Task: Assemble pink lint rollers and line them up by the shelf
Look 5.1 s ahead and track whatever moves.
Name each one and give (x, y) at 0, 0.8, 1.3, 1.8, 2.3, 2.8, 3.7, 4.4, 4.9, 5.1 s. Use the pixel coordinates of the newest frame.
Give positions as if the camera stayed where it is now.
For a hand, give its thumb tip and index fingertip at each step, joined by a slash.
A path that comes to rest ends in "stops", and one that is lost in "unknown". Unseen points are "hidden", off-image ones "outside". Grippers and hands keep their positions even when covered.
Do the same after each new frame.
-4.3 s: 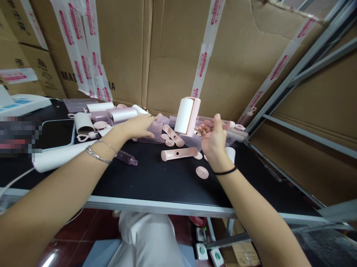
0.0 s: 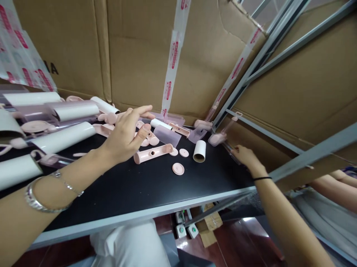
pink lint roller with heart-loop handle: (219, 138) (219, 138) (209, 133) stops
white adhesive paper roll: (200, 151) (200, 151) (200, 151) (200, 151) (188, 145) (175, 121) (144, 145) (137, 128) (138, 141) (135, 138)
round pink end cap: (178, 169) (178, 169) (178, 169) (178, 169) (178, 169) (160, 164) (128, 135) hidden hidden hidden
round pink end cap: (184, 153) (184, 153) (184, 153) (184, 153) (184, 153) (184, 153) hidden (180, 154) (163, 130) (161, 127)
clear-handled screwdriver: (233, 154) (234, 170) (236, 187) stops
left hand: (149, 126)/(155, 109) (150, 128)/(154, 113) (151, 129)/(154, 113) (149, 127)/(153, 116) (162, 164)/(167, 156) (162, 158)/(164, 160) (133, 111)/(146, 121) (129, 113)/(129, 114) (136, 118)/(136, 122) (135, 117)/(135, 121)
right hand: (234, 152)/(234, 151) (195, 133)/(192, 134) (212, 139)/(212, 131) unknown

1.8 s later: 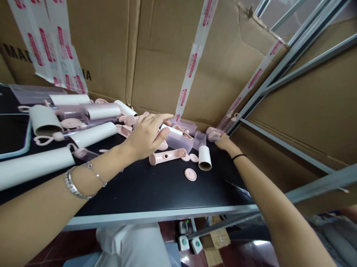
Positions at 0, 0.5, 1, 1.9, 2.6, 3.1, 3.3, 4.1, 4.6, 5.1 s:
white adhesive paper roll: (205, 158) (207, 150) (203, 124) (170, 143) (161, 128) (168, 138) (165, 136) (177, 138) (162, 127) (154, 121)
round pink end cap: (191, 174) (191, 174) (174, 166) (147, 135) hidden hidden hidden hidden hidden hidden
round pink end cap: (194, 158) (194, 158) (194, 158) hidden (193, 158) (182, 133) (180, 130) hidden hidden hidden
translucent purple roller cover: (180, 142) (180, 142) (180, 142) (180, 142) (180, 142) (180, 142) (180, 142) (180, 142) (188, 122) (179, 141)
left hand: (168, 129)/(172, 119) (176, 166)/(180, 159) (176, 161)/(178, 162) (155, 114)/(164, 123) (150, 116)/(149, 116) (156, 120)/(155, 124) (155, 119)/(154, 123) (175, 133)/(170, 133) (165, 124)/(163, 123) (158, 116)/(157, 118)

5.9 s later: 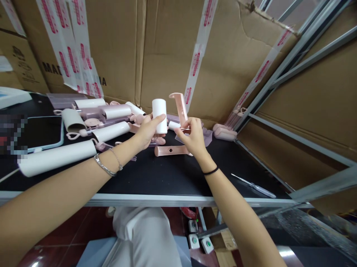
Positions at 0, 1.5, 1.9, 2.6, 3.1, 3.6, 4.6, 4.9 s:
white adhesive paper roll: (160, 116) (166, 116) (161, 110) (160, 107) (159, 114) (152, 107) (133, 95) (148, 104)
pink roller bracket: (181, 111) (178, 115) (174, 109) (173, 108) (170, 114) (163, 105) (145, 89) (161, 101)
translucent handle with pink loop: hidden hidden hidden hidden hidden hidden (161, 133) (211, 117)
left hand: (167, 115)/(164, 117) (173, 115)/(170, 115) (167, 105)/(166, 111) (166, 100)/(165, 107) (163, 105)/(165, 114) (152, 97)/(161, 105) (127, 85)/(145, 93) (155, 96)/(158, 103)
right hand: (174, 131)/(183, 130) (173, 127)/(172, 121) (167, 129)/(168, 129) (163, 129)/(165, 126) (164, 133)/(163, 130) (190, 121)/(189, 125) (174, 135)/(169, 131) (196, 115)/(201, 115)

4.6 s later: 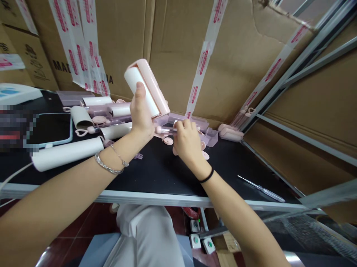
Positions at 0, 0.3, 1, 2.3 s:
white adhesive paper roll: (141, 92) (156, 102) (169, 118) (203, 117)
pink roller bracket: (153, 86) (169, 99) (181, 118) (215, 116)
translucent handle with pink loop: (167, 131) (220, 116) (210, 122) (239, 113)
pink roller bracket: (176, 151) (176, 151) (176, 151) (195, 150)
left hand: (136, 82)/(153, 90) (164, 93)/(166, 101) (184, 118)/(176, 116) (196, 157)/(193, 141)
right hand: (180, 134)/(175, 130) (204, 114)/(209, 114) (198, 116)/(198, 120) (232, 109)/(225, 113)

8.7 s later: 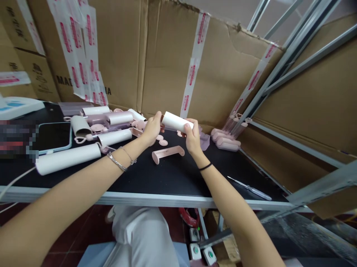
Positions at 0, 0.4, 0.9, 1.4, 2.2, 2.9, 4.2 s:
white adhesive paper roll: (177, 123) (174, 126) (152, 110) (155, 117) (159, 121) (167, 127) (165, 127)
round pink end cap: (163, 142) (163, 142) (163, 142) (172, 145) (173, 148) (182, 127) hidden
left hand: (159, 111)/(165, 120) (158, 112)/(165, 119) (142, 107)/(145, 110) (145, 113)/(147, 116) (150, 115)/(150, 118) (159, 120)/(160, 123) (172, 131)/(170, 132)
right hand: (187, 123)/(186, 122) (181, 127)/(181, 123) (165, 137)/(172, 125) (172, 144)/(171, 142) (174, 146)/(173, 147) (175, 137)/(178, 119) (198, 128)/(198, 118)

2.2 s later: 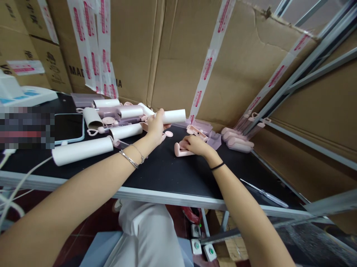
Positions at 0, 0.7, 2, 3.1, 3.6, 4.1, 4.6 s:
pink roller bracket: (184, 151) (184, 151) (184, 151) (205, 125) (189, 122) (185, 119) (186, 115)
white adhesive paper roll: (172, 116) (180, 123) (178, 123) (179, 130) (178, 123) (176, 117) (175, 114)
round pink end cap: (184, 145) (194, 123) hidden hidden hidden hidden hidden
left hand: (162, 109)/(162, 113) (172, 115)/(172, 118) (185, 128)/(182, 129) (186, 125)/(182, 127) (184, 118)/(182, 121) (181, 111)/(177, 121) (181, 105)/(179, 118)
right hand: (184, 143)/(183, 144) (186, 134)/(191, 115) (212, 126)/(212, 114) (205, 127)/(204, 127) (184, 129)/(185, 120) (177, 132)/(177, 130) (177, 131)/(176, 125)

